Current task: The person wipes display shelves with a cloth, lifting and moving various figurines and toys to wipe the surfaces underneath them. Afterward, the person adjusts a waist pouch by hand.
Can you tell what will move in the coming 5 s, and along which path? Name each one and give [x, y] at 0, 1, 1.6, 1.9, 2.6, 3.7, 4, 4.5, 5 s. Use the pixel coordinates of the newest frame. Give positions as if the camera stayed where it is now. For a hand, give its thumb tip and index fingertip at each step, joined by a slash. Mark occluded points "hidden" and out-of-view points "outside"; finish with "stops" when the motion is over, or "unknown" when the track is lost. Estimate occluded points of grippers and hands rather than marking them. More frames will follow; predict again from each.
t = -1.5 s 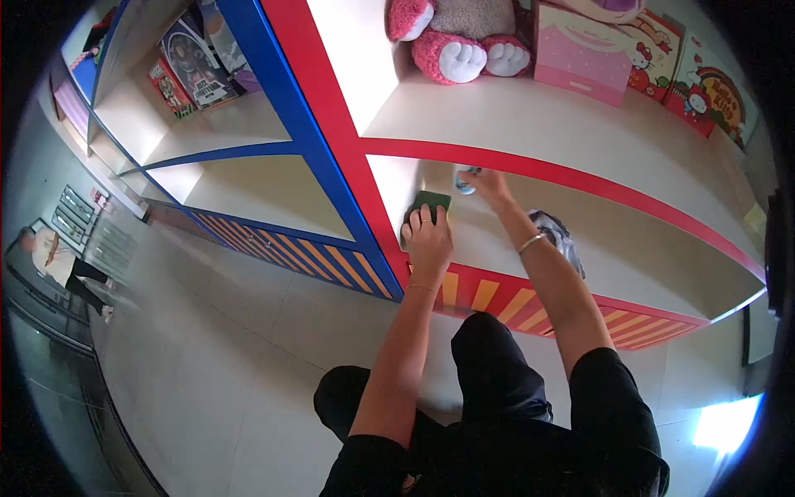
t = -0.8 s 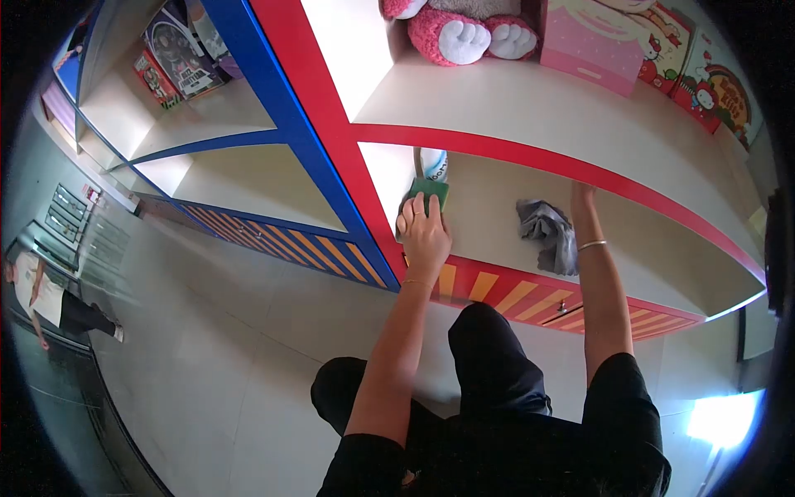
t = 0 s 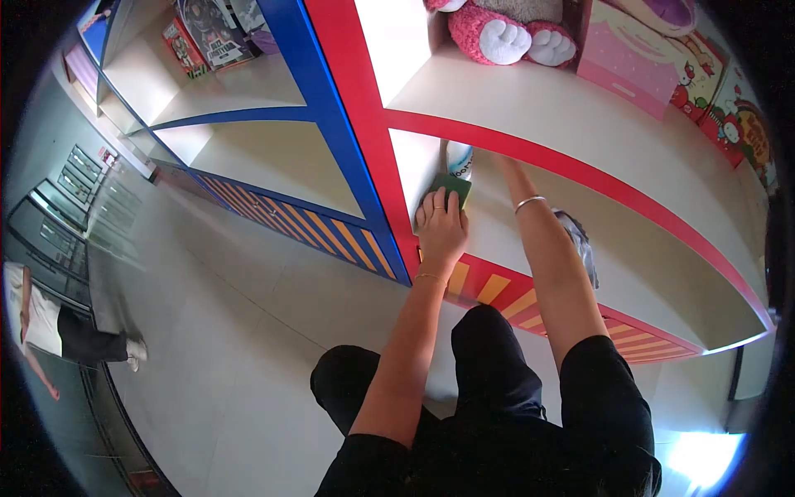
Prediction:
grey cleaning cloth: [578, 244] [661, 262] [665, 275] [562, 222] [589, 273] [632, 229] [556, 212] [598, 327] hidden
left hand: [461, 212]/[453, 193] [461, 216]/[453, 195] [464, 215]/[456, 193] [502, 227]/[497, 203] [531, 259]/[532, 237] [530, 256]/[532, 226] [537, 252]/[532, 219] [543, 306]/[551, 287] [558, 317]/[567, 300]
right hand: [513, 124]/[508, 116] [679, 255]/[682, 241] [664, 284]/[670, 278] [543, 226]/[553, 207] [585, 294]/[584, 278] [620, 209]/[622, 204] [538, 243]/[533, 223] [578, 311]/[571, 310] unknown

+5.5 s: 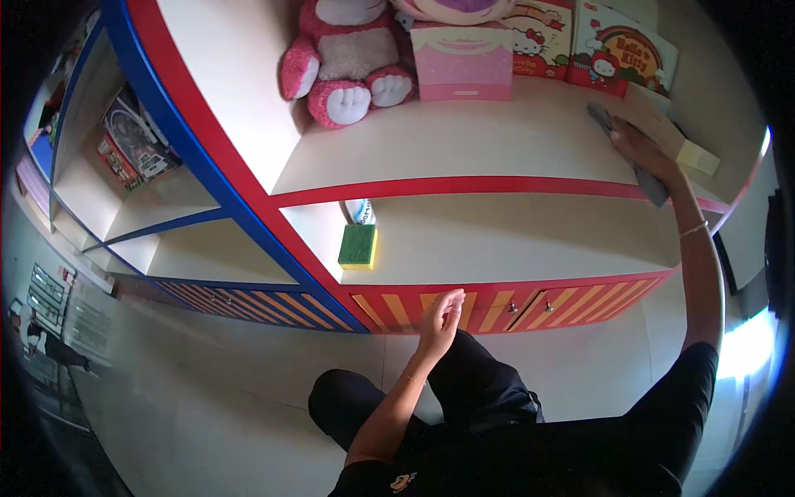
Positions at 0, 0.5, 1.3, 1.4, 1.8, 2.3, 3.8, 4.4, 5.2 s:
grey cleaning cloth: [631, 152] [465, 155] [305, 190] [296, 197] [289, 235] [196, 333] hidden [118, 29] [142, 9]
left hand: [459, 304]/[461, 293] [458, 297]/[457, 281] [336, 227]/[334, 225] [336, 229]/[337, 224] [342, 287]/[357, 273] [182, 367]/[192, 341] unknown
right hand: [616, 139]/[613, 122] [436, 190]/[426, 141] [294, 200]/[286, 189] [294, 204]/[280, 194] [260, 244]/[249, 236] [213, 316]/[207, 322] [90, 42]/[109, 33] [123, 16]/[138, 6] [144, 9]/outside

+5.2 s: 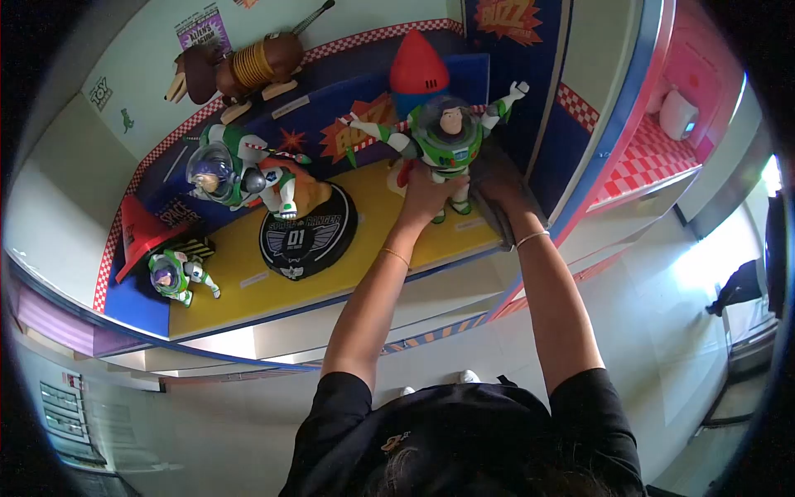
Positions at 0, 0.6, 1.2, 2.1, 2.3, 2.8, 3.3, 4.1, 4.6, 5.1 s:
grey cleaning cloth: [499, 189] [407, 193] [442, 255] [427, 269] [405, 268] [390, 245] [391, 239] [385, 248] [329, 286] [255, 258]
Buzz Lightyear figure with rocket: [445, 134] [477, 115] [441, 113] [449, 136] stops
Buzz Lightyear figure on round black base: [263, 189] [263, 189] [263, 189] [263, 189] [263, 189] [271, 180] [282, 171] [271, 175] [243, 155] [264, 164]
left hand: [463, 179]/[455, 159] [492, 172]/[487, 152] [469, 159]/[463, 142] [444, 208]/[435, 189] [352, 225]/[345, 221] [264, 210]/[244, 187] [262, 192]/[251, 176] [250, 189]/[249, 180] [215, 172]/[210, 159] [240, 171]/[236, 161]
right hand: [469, 170]/[467, 150] [469, 167]/[467, 148] [390, 253]/[382, 232] [382, 264]/[380, 252] [369, 239]/[367, 229] [359, 196]/[358, 187] [364, 187]/[360, 178] [357, 192]/[354, 184] [294, 223]/[301, 195] [245, 256]/[234, 238]

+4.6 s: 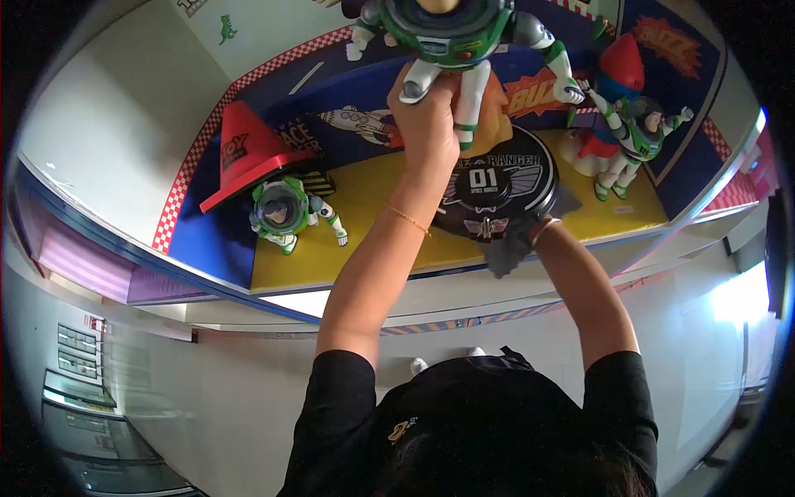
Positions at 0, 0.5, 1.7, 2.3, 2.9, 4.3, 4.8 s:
grey cleaning cloth: [515, 245] [391, 205] [449, 260] [446, 260] [440, 260] [388, 228] [341, 233]
Buzz Lightyear figure on round black base: [466, 77] [473, 96] [472, 113] [457, 119] [463, 124] stops
Buzz Lightyear figure with red cone: [273, 189] [273, 189] [273, 189] [273, 189] [273, 189] [266, 181] [239, 175]
left hand: [451, 80]/[447, 63] [459, 94]/[458, 80] [461, 110]/[459, 100] [447, 123]/[441, 105] [390, 199]/[380, 164] [275, 228]/[263, 206] [253, 229]/[242, 205]
right hand: [492, 170]/[492, 143] [378, 201]/[365, 178] [370, 282]/[363, 255] [376, 283]/[367, 261] [370, 256]/[365, 242] [368, 194]/[369, 179] [297, 218]/[292, 194]

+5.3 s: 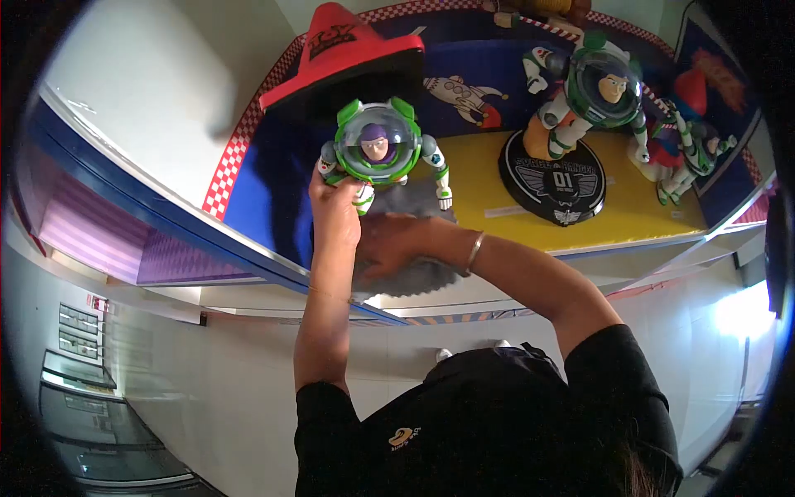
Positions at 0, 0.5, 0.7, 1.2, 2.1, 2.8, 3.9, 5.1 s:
grey cleaning cloth: [407, 246] [475, 238] [480, 237] [480, 242] [418, 353] [392, 417] hidden [170, 220]
Buzz Lightyear figure with red cone: [369, 118] [388, 135] [385, 141] [385, 151] [370, 162] stops
left hand: [357, 185]/[344, 154] [375, 195]/[363, 169] [375, 197]/[361, 173] [376, 202]/[360, 179] [399, 337]/[404, 316] [384, 409]/[401, 377] [199, 363]/[187, 345] [223, 303]/[223, 293]
right hand: [368, 276]/[352, 252] [465, 278]/[439, 266] [473, 275]/[450, 268] [471, 272]/[457, 269] [434, 342]/[416, 338] [405, 406]/[397, 399] unknown

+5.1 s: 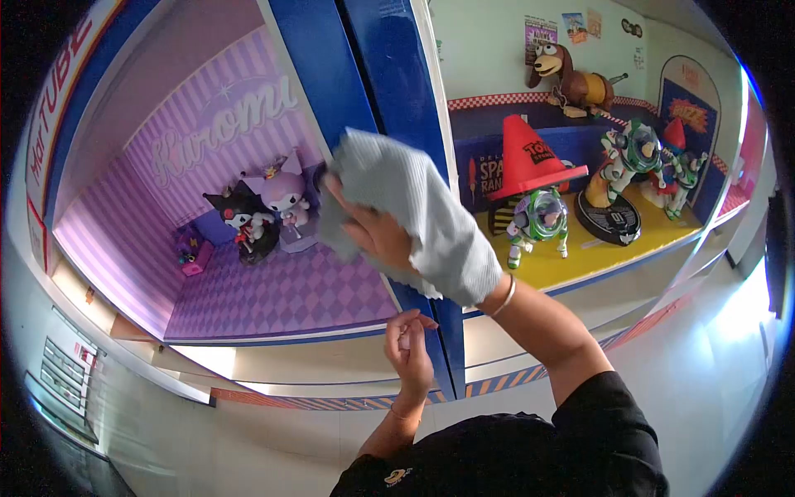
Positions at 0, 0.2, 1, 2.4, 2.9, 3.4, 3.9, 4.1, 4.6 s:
grey cleaning cloth: [407, 211] [426, 269] [477, 351] outside outside [642, 8] [699, 48] [723, 67] hidden
left hand: [420, 323]/[421, 312] [414, 321]/[413, 309] [430, 351]/[424, 339] [426, 365]/[423, 332] [435, 354]/[440, 340] [478, 348]/[483, 339] [605, 310]/[607, 304] [640, 296]/[641, 291] [657, 295]/[657, 290]
right hand: [357, 212]/[345, 174] [391, 279]/[380, 242] [450, 352]/[435, 350] unknown

